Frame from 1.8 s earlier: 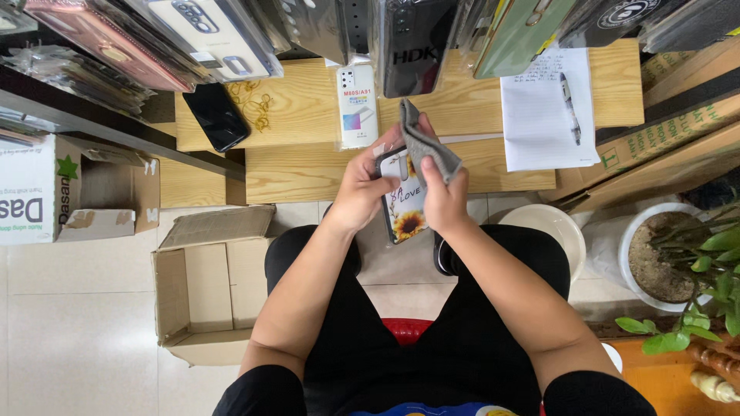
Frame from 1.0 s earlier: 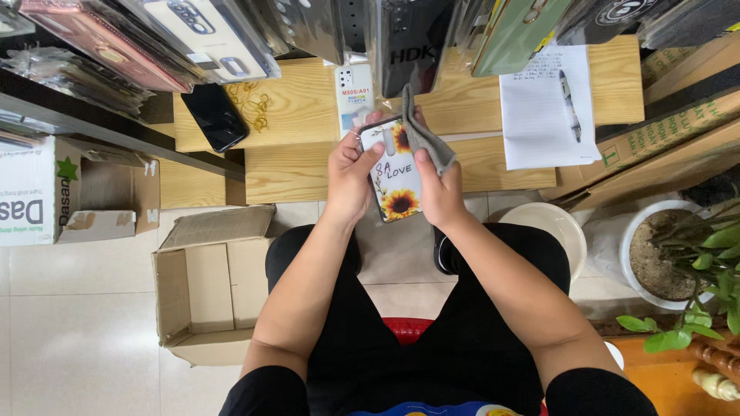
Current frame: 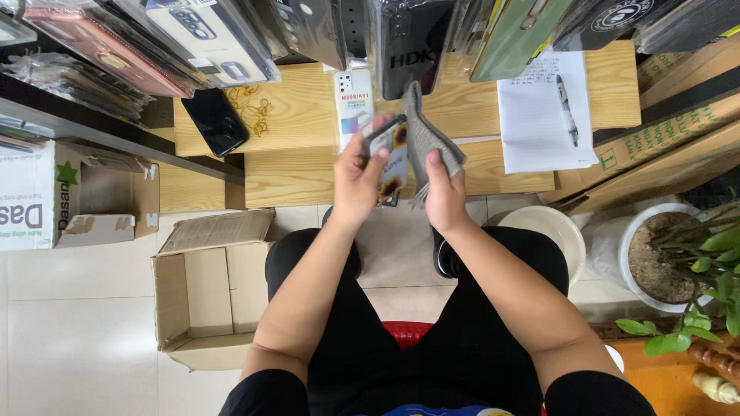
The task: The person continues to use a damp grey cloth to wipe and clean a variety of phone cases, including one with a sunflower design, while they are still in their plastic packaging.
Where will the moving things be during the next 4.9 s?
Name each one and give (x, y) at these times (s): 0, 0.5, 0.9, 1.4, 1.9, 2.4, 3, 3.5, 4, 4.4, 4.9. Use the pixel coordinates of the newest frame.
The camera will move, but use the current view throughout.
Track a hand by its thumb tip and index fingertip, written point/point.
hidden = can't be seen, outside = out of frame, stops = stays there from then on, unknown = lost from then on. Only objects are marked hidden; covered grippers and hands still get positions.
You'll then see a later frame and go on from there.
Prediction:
grey cloth: (429, 141) (397, 176) (459, 125) (452, 126) (389, 193) (456, 125) (449, 128) (413, 138) (382, 159) (396, 195) (363, 219)
sunflower phone case in plastic wrap: (387, 156) (328, 129) (402, 142) (401, 140) (382, 127) (393, 135) (377, 141) (372, 134) (367, 126) (328, 137) (330, 147)
left hand: (387, 150)/(386, 123) (291, 126)/(275, 100) (400, 168)/(393, 148) (404, 167)/(399, 146) (392, 149)/(382, 130) (395, 156)/(392, 142) (366, 142)/(381, 131) (377, 158)/(413, 146) (333, 142)/(373, 128) (295, 128)/(328, 109) (306, 127)/(336, 131)
right hand: (430, 158)/(424, 147) (408, 158)/(399, 165) (470, 114)/(461, 125) (451, 129)/(448, 134) (380, 155)/(381, 162) (465, 114)/(461, 121) (436, 162)/(440, 121) (389, 193)/(388, 144) (365, 218)/(355, 176) (409, 193)/(392, 179) (359, 252)/(345, 206)

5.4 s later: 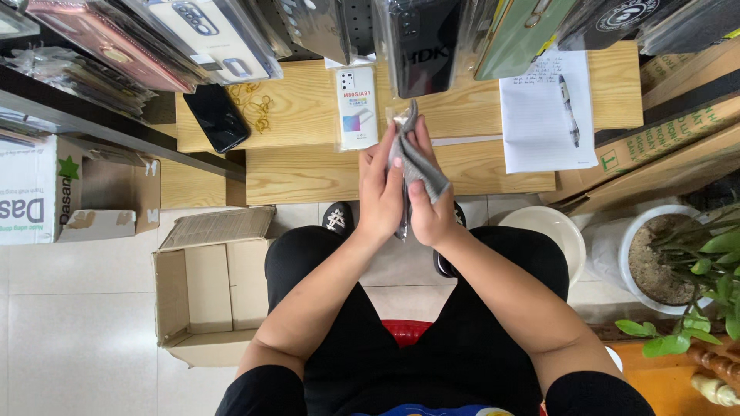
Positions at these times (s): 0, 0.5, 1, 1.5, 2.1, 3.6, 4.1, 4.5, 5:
grey cloth: (417, 158) (419, 181) (414, 174) (463, 129) (370, 190) (384, 175) (432, 142) (475, 133) (399, 174)
sunflower phone case in plastic wrap: (400, 185) (373, 165) (393, 171) (418, 173) (366, 136) (388, 136) (419, 199) (404, 163) (360, 141)
left hand: (398, 167)/(390, 131) (355, 138)/(358, 119) (388, 163)/(378, 126) (408, 179)/(374, 130) (336, 134)/(375, 122) (342, 144)/(383, 121) (428, 177)/(433, 149) (388, 157)/(384, 127) (332, 136)/(360, 123)
right hand: (416, 187)/(417, 135) (425, 197)/(399, 157) (414, 199)/(403, 151) (483, 121)/(471, 110) (346, 242)/(335, 204) (365, 217)/(360, 175) (428, 159)/(430, 116) (500, 111)/(496, 122) (391, 218)/(391, 170)

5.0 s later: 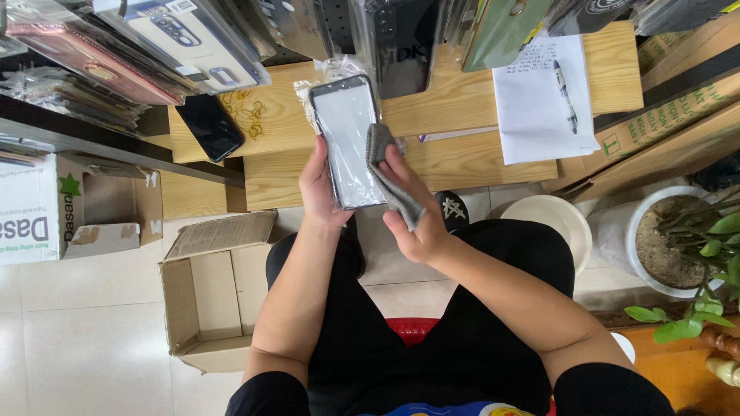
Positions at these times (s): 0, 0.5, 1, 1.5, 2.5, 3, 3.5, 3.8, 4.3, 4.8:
grey cloth: (391, 173) (420, 151) (441, 141) (379, 172) (397, 163) (396, 163) (402, 159) (397, 152) (408, 144) (429, 138)
sunflower phone case in plastic wrap: (350, 142) (381, 161) (368, 143) (391, 129) (392, 204) (387, 188) (385, 198) (389, 202) (394, 195) (390, 180)
left hand: (322, 139)/(350, 124) (356, 149)/(378, 138) (341, 132)/(367, 117) (335, 149)/(394, 131) (400, 189)/(409, 173) (389, 191)/(406, 171) (395, 174)/(401, 143) (390, 179)/(397, 130) (393, 185)/(390, 134) (389, 178)/(389, 129)
right hand: (386, 218)/(382, 171) (414, 196)/(411, 143) (442, 170)/(429, 118) (373, 210)/(368, 159) (396, 193)/(377, 157) (396, 178)/(381, 147) (398, 198)/(383, 157) (394, 183)/(383, 151) (407, 171)/(395, 143) (426, 161)/(418, 154)

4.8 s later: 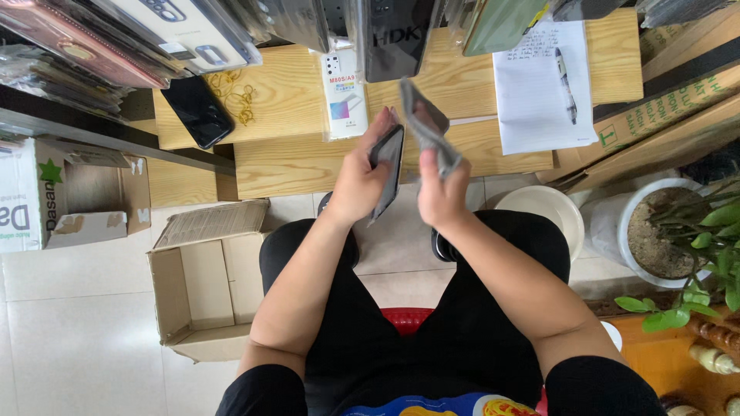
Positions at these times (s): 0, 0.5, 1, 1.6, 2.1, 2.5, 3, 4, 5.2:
grey cloth: (427, 127) (408, 134) (435, 123) (405, 135) (430, 133) (421, 126) (429, 137) (378, 176) (409, 164)
sunflower phone case in plastic wrap: (386, 171) (394, 188) (393, 186) (380, 184) (379, 179) (395, 183) (365, 164) (345, 149) (353, 139)
left hand: (385, 169)/(386, 117) (406, 176)/(406, 122) (392, 170)/(386, 113) (383, 168)/(369, 108) (374, 167)/(363, 107) (391, 184)/(395, 127) (347, 116)/(353, 112) (315, 112)/(320, 124) (334, 121)/(342, 91)
right hand: (424, 152)/(415, 144) (410, 153)/(404, 121) (432, 147)/(425, 115) (409, 165)/(394, 134) (436, 120)/(436, 126) (417, 141)/(411, 111) (445, 145)/(436, 142) (389, 197)/(362, 170) (408, 142)/(407, 157)

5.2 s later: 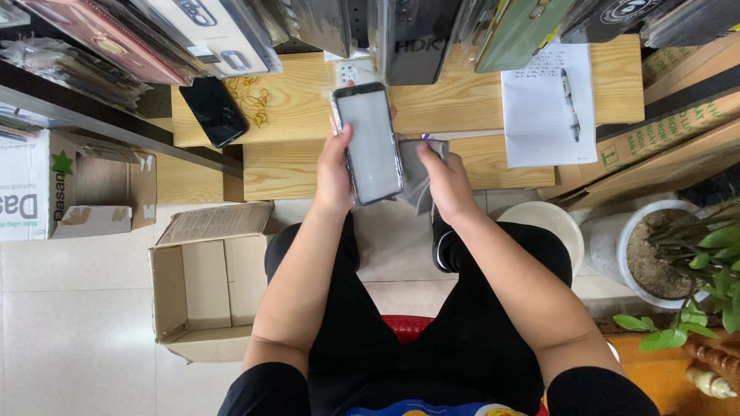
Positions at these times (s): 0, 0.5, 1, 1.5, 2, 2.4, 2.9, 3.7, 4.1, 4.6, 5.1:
grey cloth: (419, 171) (375, 176) (417, 143) (446, 137) (372, 195) (421, 167) (458, 137) (432, 136) (380, 174) (406, 179) (439, 133)
sunflower phone case in plastic wrap: (368, 143) (368, 129) (403, 203) (385, 164) (346, 134) (395, 157) (412, 167) (409, 188) (360, 121) (334, 127) (357, 95)
left hand: (351, 124)/(359, 97) (331, 139)/(372, 117) (414, 164)/(429, 144) (386, 142)/(392, 125) (329, 129)/(325, 100) (392, 154)/(381, 116) (405, 166)/(380, 113) (411, 158)/(423, 130) (328, 123)/(366, 116) (339, 133)/(328, 98) (340, 105)/(336, 77)
right hand: (419, 149)/(417, 164) (357, 226)/(353, 180) (410, 168)/(413, 123) (470, 129)/(461, 126) (374, 222)/(360, 184) (420, 186)/(410, 143) (478, 131)/(458, 111) (419, 175)/(412, 123) (365, 225)/(348, 194) (427, 148)/(431, 160) (471, 105)/(468, 115)

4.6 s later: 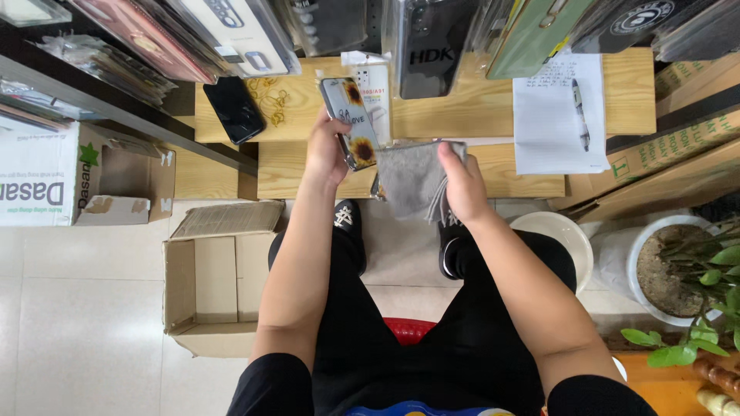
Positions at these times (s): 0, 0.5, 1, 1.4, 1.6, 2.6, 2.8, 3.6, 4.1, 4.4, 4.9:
grey cloth: (416, 179) (450, 136) (456, 130) (457, 129) (459, 128) (459, 125) (472, 128) (487, 128) (523, 257) (496, 295) (475, 290)
sunflower phone case in plastic wrap: (349, 122) (372, 95) (376, 92) (389, 85) stops
sunflower phone case in plastic wrap: (378, 190) (378, 190) (378, 190) (378, 190) (378, 190) (378, 190) (406, 151) (428, 181) (449, 246) (438, 262) (443, 331)
left hand: (353, 133)/(344, 99) (355, 106)/(352, 80) (357, 106)/(358, 82) (394, 132)/(389, 112) (402, 155)/(413, 136) (394, 127)/(396, 129) (413, 179)/(408, 177) (440, 217)/(420, 191) (444, 284)/(435, 249) (431, 294)/(424, 260) (428, 319)/(390, 273)
right hand: (438, 149)/(442, 162) (482, 108)/(479, 120) (490, 104)/(491, 109) (479, 98)/(481, 117) (479, 102)/(482, 116) (496, 90)/(476, 109) (493, 96)/(511, 129) (511, 103)/(530, 132) (561, 246)/(548, 238) (533, 283)/(511, 277) (464, 289)/(449, 292)

